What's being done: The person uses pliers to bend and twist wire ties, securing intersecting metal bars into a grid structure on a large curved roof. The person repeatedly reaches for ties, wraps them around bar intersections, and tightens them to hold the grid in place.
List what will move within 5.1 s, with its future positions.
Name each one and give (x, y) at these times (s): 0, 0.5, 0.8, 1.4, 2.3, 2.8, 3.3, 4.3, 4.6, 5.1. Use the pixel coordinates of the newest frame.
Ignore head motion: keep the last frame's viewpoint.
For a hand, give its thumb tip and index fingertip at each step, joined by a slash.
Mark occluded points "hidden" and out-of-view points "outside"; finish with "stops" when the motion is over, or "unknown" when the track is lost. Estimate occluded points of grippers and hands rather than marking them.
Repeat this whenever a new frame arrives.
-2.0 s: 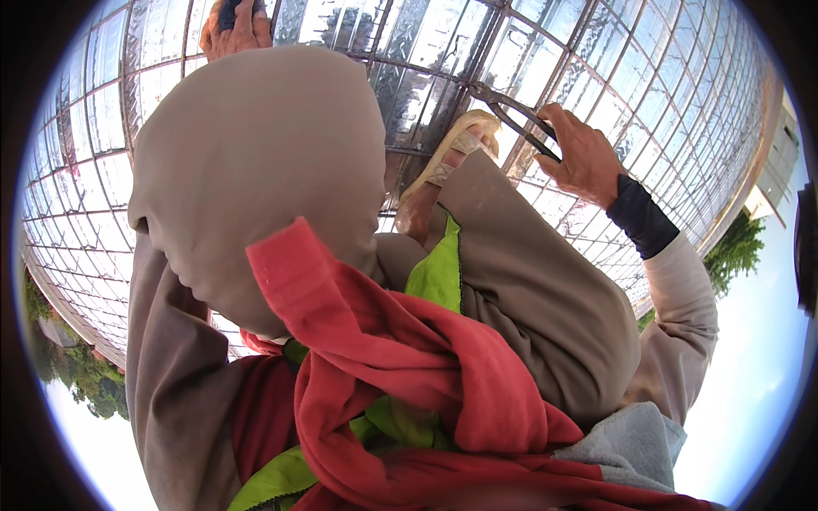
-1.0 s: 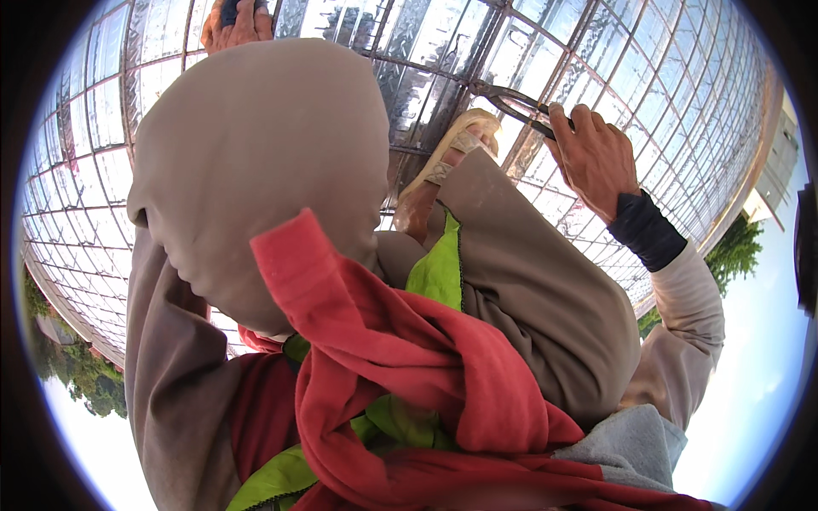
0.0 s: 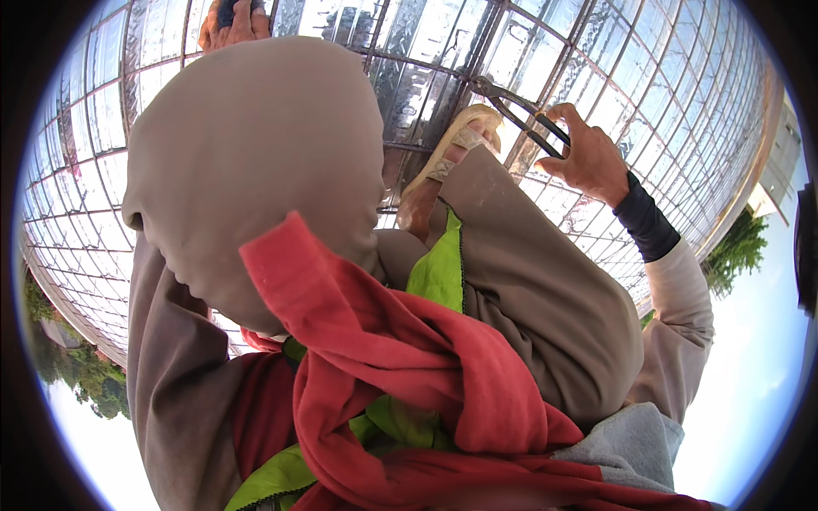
dark metal pliers: (518, 110) (515, 113) (524, 129) (511, 123) (630, 47) (639, 25) (645, 21) (646, 23) (640, 20) (638, 26)
left hand: (255, 13)/outside (252, 14)/outside (252, 13)/outside (263, 5)/outside (227, 16)/outside outside unknown
right hand: (544, 157)/(558, 128) (529, 163)/(540, 138) (539, 154)/(541, 143) (530, 154)/(528, 129) (605, 43)/(620, 58) (610, 33)/(624, 38) (601, 31)/(619, 34) (614, 37)/(629, 38) (608, 37)/(624, 39) (605, 40)/(614, 47)

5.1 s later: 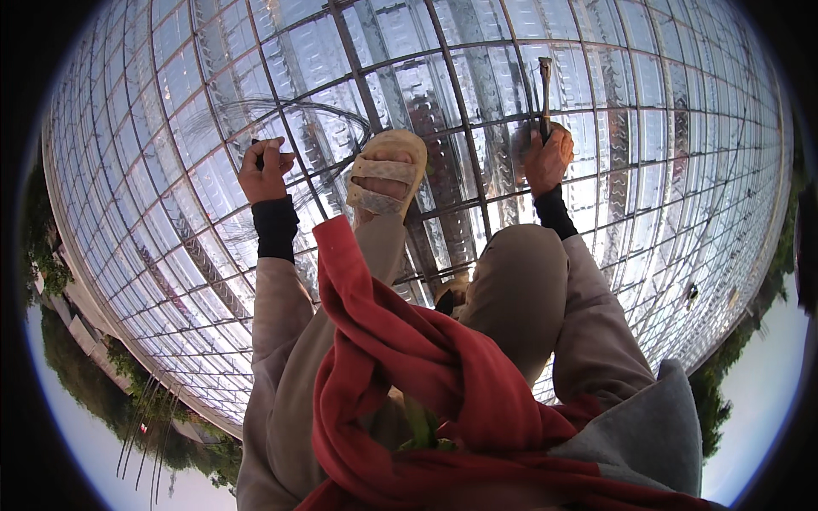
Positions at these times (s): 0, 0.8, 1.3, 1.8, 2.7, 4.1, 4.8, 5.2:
looped bundle of thin tie wires: (332, 125) (332, 125) (332, 125) (332, 125) (332, 125) (332, 125) (302, 114) (303, 113)
single thin wire tie: hidden hidden (418, 64) (378, 91) (343, 91) (390, 91) (427, 80) (442, 85)
left hand: (270, 141)/(274, 141) (335, 142)/(334, 132) (342, 136)/(343, 114) (361, 121)/(378, 99) (272, 85)/(299, 87) (345, 127)/(321, 118) (308, 146)/(303, 141) (321, 127)/(307, 107)
right hand: (533, 133)/(546, 130) (321, 110)/(320, 94) (452, 57)/(439, 66) (397, 117)/(383, 83) (376, 106)/(368, 99) (419, 106)/(417, 117) (462, 96)/(457, 97) (476, 96)/(473, 89)

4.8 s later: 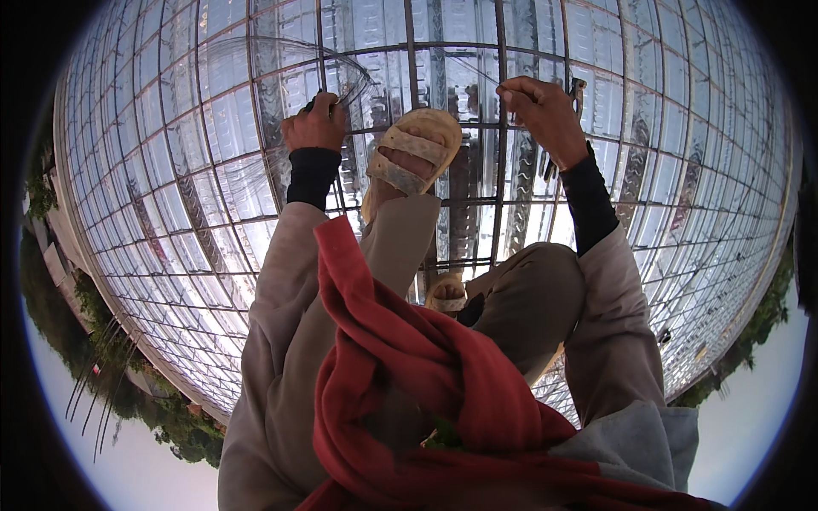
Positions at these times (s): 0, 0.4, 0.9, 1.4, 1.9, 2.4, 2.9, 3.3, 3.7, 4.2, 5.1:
single thin wire tie: (478, 70) (489, 79) (500, 109) (471, 114) hidden hidden hidden hidden hidden hidden hidden
left hand: (337, 107)/(333, 101) (360, 88)/(353, 65) (421, 82)/(410, 81) (425, 99)/(415, 97) (427, 100)/(412, 98) (420, 104)/(402, 102) (413, 102)/(392, 103) (398, 88)/(387, 91) (345, 90)/(354, 81) (324, 86)/(342, 72) (333, 122)/(333, 115)
right hand: (509, 94)/(502, 93) (519, 98)/(516, 91) (531, 116)/(530, 112) (506, 116)/(503, 115) (487, 156)/(487, 157) (460, 173)/(457, 181) (456, 174)/(456, 176) (448, 182)/(453, 181) (499, 191)/(506, 187) (569, 180)/(565, 179) (570, 179)/(566, 179)

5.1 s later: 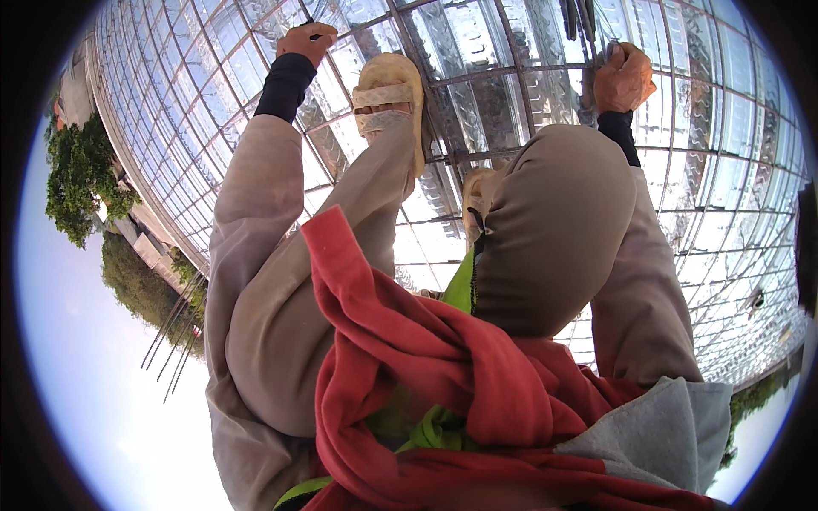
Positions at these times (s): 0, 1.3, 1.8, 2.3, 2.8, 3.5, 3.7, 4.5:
left hand: (330, 37)/(332, 31) outside outside outside (370, 8)/outside (365, 9)/outside (364, 9)/(368, 3) (389, 1)/outside
right hand: (615, 48)/(613, 51) (623, 49)/(627, 47) (617, 56)/(625, 51) (466, 42)/(471, 41) (443, 45)/(442, 43) (414, 34)/(419, 29) (416, 35)/(423, 28) (411, 21)/(422, 23)

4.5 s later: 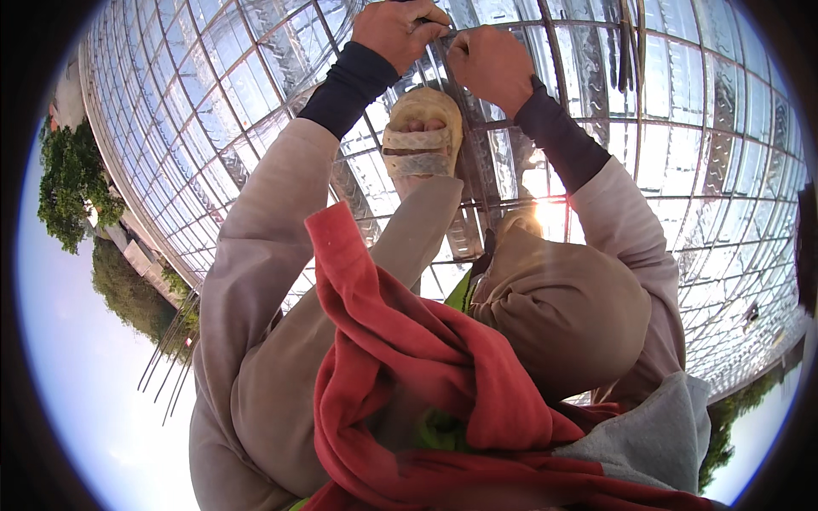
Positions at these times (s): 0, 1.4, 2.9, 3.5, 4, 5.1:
dark metal pliers: (630, 45) (630, 45) (633, 22) (638, 26) (648, 25) hidden
left hand: (434, 26)/(440, 24) (425, 25)/(424, 24) (325, 136)/(289, 133) (325, 150)/(286, 145) unknown
right hand: (452, 51)/(461, 53) (453, 48)/(460, 46) (614, 75)/(642, 46) (620, 61)/(639, 54) (647, 64)/(662, 65) unknown

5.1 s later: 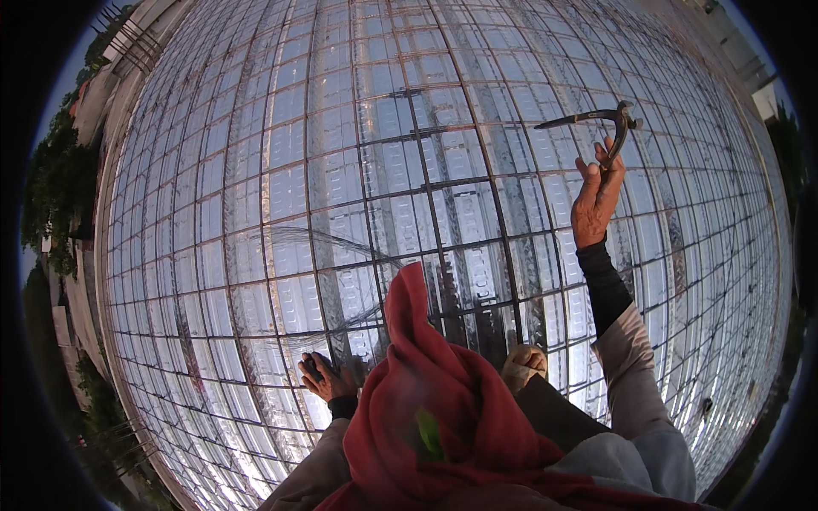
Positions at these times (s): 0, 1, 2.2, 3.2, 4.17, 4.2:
dark metal pliers: (608, 132) (483, 312) (484, 318) (483, 316) (482, 347) (485, 346)
right hand: (595, 168)/(604, 148) (527, 316)/(496, 303) (508, 332)/(509, 319) (510, 332)/(515, 316) (485, 353)/(494, 362) (485, 348)/(492, 362)

